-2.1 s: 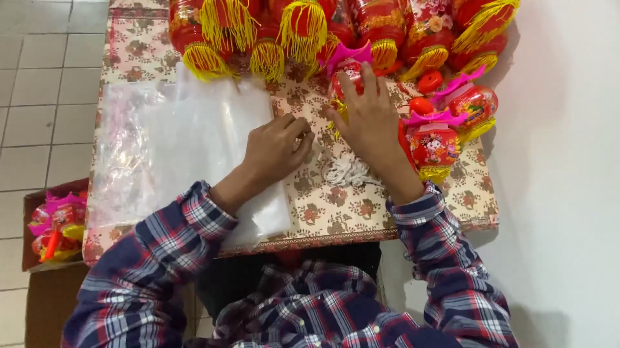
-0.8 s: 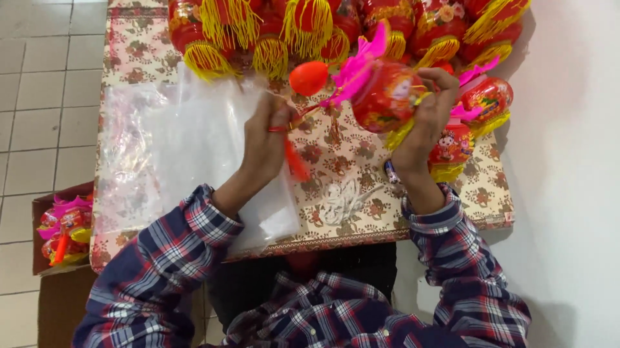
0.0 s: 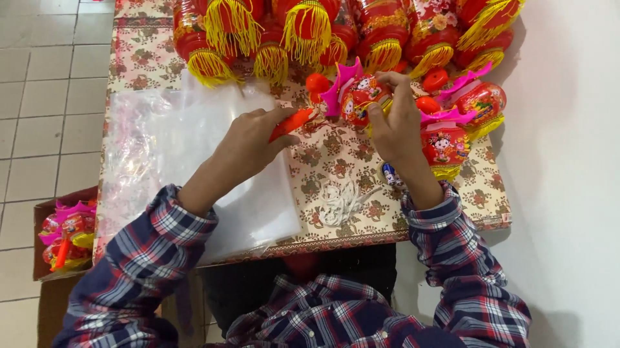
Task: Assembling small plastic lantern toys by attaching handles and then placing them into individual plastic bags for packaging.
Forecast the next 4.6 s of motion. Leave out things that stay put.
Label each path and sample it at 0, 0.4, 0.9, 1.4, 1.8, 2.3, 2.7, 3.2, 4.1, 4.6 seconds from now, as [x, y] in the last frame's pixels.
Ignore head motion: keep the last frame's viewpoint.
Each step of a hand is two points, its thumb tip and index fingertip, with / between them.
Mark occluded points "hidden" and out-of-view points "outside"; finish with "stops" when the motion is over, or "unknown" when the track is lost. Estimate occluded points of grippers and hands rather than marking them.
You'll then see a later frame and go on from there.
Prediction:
orange plastic handle tube: [285, 127] [293, 129] [290, 146] [298, 146] [291, 137] [292, 140] [283, 137] [290, 138] [288, 150] [274, 133]
small orange handle cap: [306, 115] [312, 125] [315, 144] [314, 143] [306, 132] [306, 138] [310, 135] [310, 135] [305, 146] [311, 137]
left hand: [300, 143]/[298, 112] [297, 137]/[296, 121] [306, 155]/[306, 142] [306, 152]/[308, 143] [303, 152]/[295, 135] [299, 143]/[300, 127] [306, 146]/[300, 127] [305, 145]/[298, 130] [302, 153]/[303, 152] [270, 111]/[287, 110]
right hand: [372, 105]/[380, 83] [373, 117]/[368, 101] [311, 155]/[313, 138] [312, 152]/[312, 133] [305, 140]/[308, 125] [307, 147]/[306, 129] [307, 144]/[307, 124] [307, 143]/[308, 127] [314, 144]/[311, 148] [312, 142]/[311, 131]

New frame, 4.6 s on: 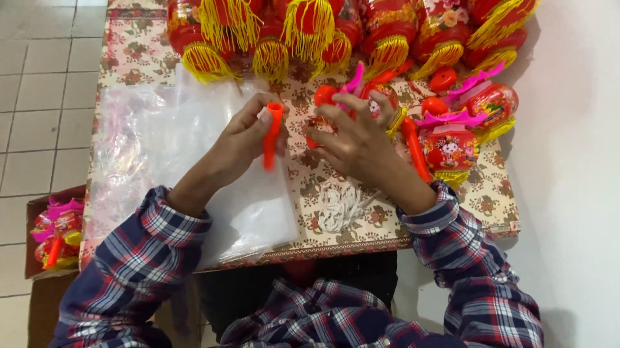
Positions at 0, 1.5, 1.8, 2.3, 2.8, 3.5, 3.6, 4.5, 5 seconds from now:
orange plastic handle tube: [272, 135] [309, 155] [294, 147] [284, 147] [292, 146] [287, 146] [276, 136] [282, 141] [281, 147]
small orange handle cap: [312, 141] [305, 134] [305, 134] [305, 134] [305, 134] [305, 134] [305, 134] [309, 134] [301, 147]
blue and white battery: hidden [390, 167] [372, 131] [314, 131] hidden hidden hidden hidden hidden
blue and white battery: hidden [391, 172] [369, 145] [318, 146] [312, 153] [302, 138] hidden hidden hidden
left hand: [268, 111]/[287, 111] [318, 167]/[323, 143] [279, 138]/[310, 136] [303, 148]/[300, 129] [306, 152]/[309, 132] [289, 148]/[299, 119] [277, 136]/[288, 118] [297, 137]/[299, 128] [301, 150]/[298, 142]
right hand: [313, 145]/[312, 133] [394, 180]/[388, 166] [378, 140]/[374, 118] [315, 137]/[314, 124] [312, 148]/[301, 123] [311, 152]/[304, 139] [331, 124]/[319, 116] [304, 145]/[310, 120] [302, 151]/[302, 141]

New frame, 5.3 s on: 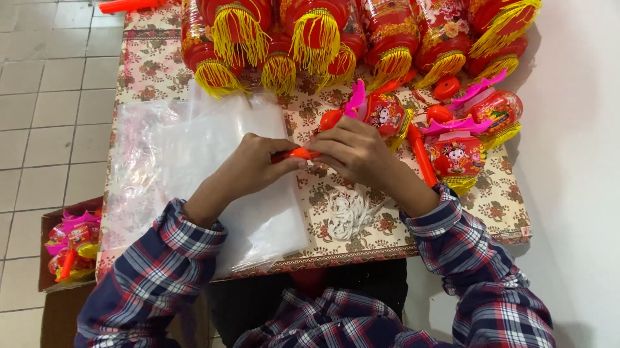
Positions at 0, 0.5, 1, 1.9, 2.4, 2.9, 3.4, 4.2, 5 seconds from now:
orange plastic handle tube: [289, 155] [288, 155] [289, 153] [285, 152] [295, 139] [293, 132] [297, 140] stops
small orange handle cap: [312, 155] [310, 153] [304, 151] [311, 147] [318, 136] [321, 130] [320, 135] [318, 139] [319, 142]
left hand: [307, 161]/[301, 154] [302, 157]/[302, 155] [301, 157]/[303, 146] [301, 154]/[300, 144] [296, 146]/[294, 130] [286, 136]/[293, 125] [296, 142]/[281, 147] [303, 150]/[293, 144] [297, 148]/[293, 137]
right hand: [312, 157]/[309, 150] [313, 153]/[312, 147] [308, 153]/[308, 147] [313, 152]/[313, 141] [316, 142]/[320, 129] [320, 137]/[322, 124] [318, 140]/[321, 128] [315, 143]/[320, 133] [315, 147]/[323, 139]

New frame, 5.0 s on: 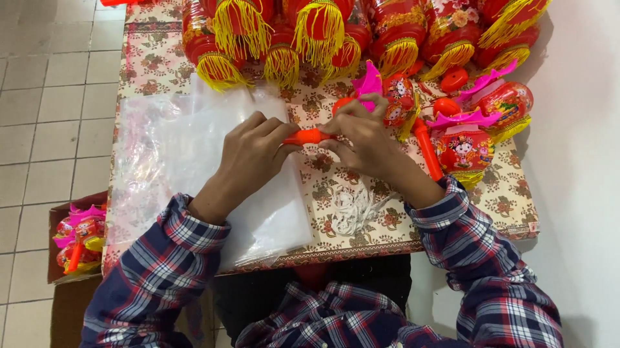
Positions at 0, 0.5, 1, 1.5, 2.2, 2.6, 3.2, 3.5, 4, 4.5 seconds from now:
small red lantern with pink top and yellow tassel: [396, 97] [396, 97] [396, 97] [383, 108] [352, 108] [346, 111] [352, 107] [369, 103] stops
orange plastic handle tube: [297, 138] [299, 137] [299, 126] [277, 116] [265, 97] [271, 112] [273, 113] [284, 126] [293, 141] [297, 144]
small orange handle cap: [322, 136] [318, 136] [325, 122] [295, 97] [269, 74] [282, 92] [285, 95] [302, 116] [313, 136] [317, 137]
left hand: [300, 142]/[296, 131] [304, 145]/[290, 134] [303, 131]/[293, 112] [282, 124]/[275, 113] [271, 114]/[271, 90] [278, 120]/[277, 113] [281, 117]/[281, 110] [292, 130]/[281, 124] [300, 150]/[296, 132] [301, 154]/[297, 137]
right hand: [318, 141]/[326, 133] [316, 141]/[322, 135] [329, 125]/[330, 114] [369, 132]/[373, 65] [361, 117]/[358, 59] [355, 120]/[354, 64] [351, 111]/[365, 53] [358, 122]/[368, 59] [378, 119]/[363, 68] [371, 110]/[367, 73]

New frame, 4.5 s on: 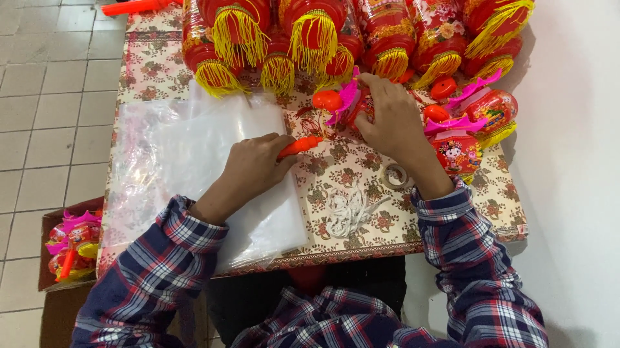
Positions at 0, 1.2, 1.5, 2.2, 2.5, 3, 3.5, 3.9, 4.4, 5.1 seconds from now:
small red lantern with pink top and yellow tassel: [362, 108] [349, 115] [350, 115] [350, 117] [349, 118] [349, 119] [348, 121] stops
orange plastic handle tube: [294, 148] [274, 126] [275, 126] [277, 128] [277, 128] [277, 129] stops
small orange handle cap: [313, 141] [293, 111] [295, 111] [298, 114] [298, 115] [298, 116] [297, 117] [299, 119] stops
left hand: [298, 158]/[294, 141] [289, 130]/[280, 120] [289, 131]/[281, 120] [289, 132]/[283, 121] [290, 132]/[282, 121] [289, 132]/[281, 124] [289, 131]/[281, 127] [290, 133]/[282, 128] stops
right hand: [365, 116]/[361, 80] [362, 103]/[377, 67] [363, 104]/[376, 69] [360, 107]/[369, 71] [359, 107]/[368, 71] [357, 107]/[367, 73] [354, 110]/[366, 76] [352, 121]/[369, 87] [350, 121]/[370, 88] [348, 117]/[366, 86]

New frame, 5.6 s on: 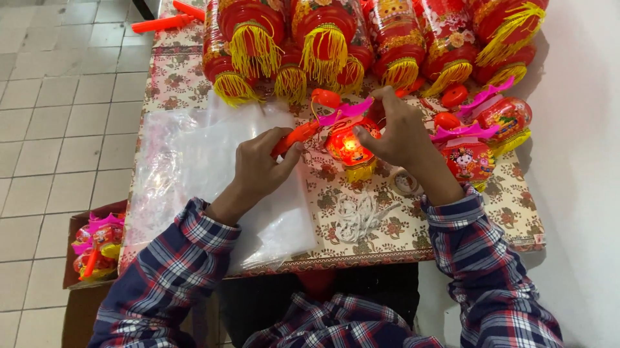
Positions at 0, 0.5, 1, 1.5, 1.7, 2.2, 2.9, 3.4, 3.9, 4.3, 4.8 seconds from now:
orange plastic handle tube: [292, 138] [295, 144] [304, 148] [306, 154] [311, 150] [308, 155] [308, 156] [311, 153] [310, 152] [304, 160] [292, 174]
small orange handle cap: [312, 128] [312, 134] [322, 140] [325, 149] [327, 148] [323, 154] [324, 156] [327, 152] [328, 150] [324, 154] [323, 158]
left hand: [300, 144]/[294, 136] [305, 146]/[299, 138] [312, 154]/[309, 142] [314, 162]/[312, 146] [317, 156]/[313, 144] [306, 156]/[307, 143] [313, 162]/[313, 147] [315, 158]/[312, 145] [314, 158]/[310, 146] [316, 170]/[307, 151] [301, 150]/[319, 163]
right hand: [354, 130]/[373, 105] [363, 114]/[367, 107] [353, 126]/[352, 119] [318, 157]/[328, 141] [318, 158]/[329, 140] [318, 161]/[327, 145] [318, 168]/[325, 145] [317, 160]/[327, 142] [319, 160]/[327, 142] [318, 165]/[323, 145] [323, 163]/[322, 150]

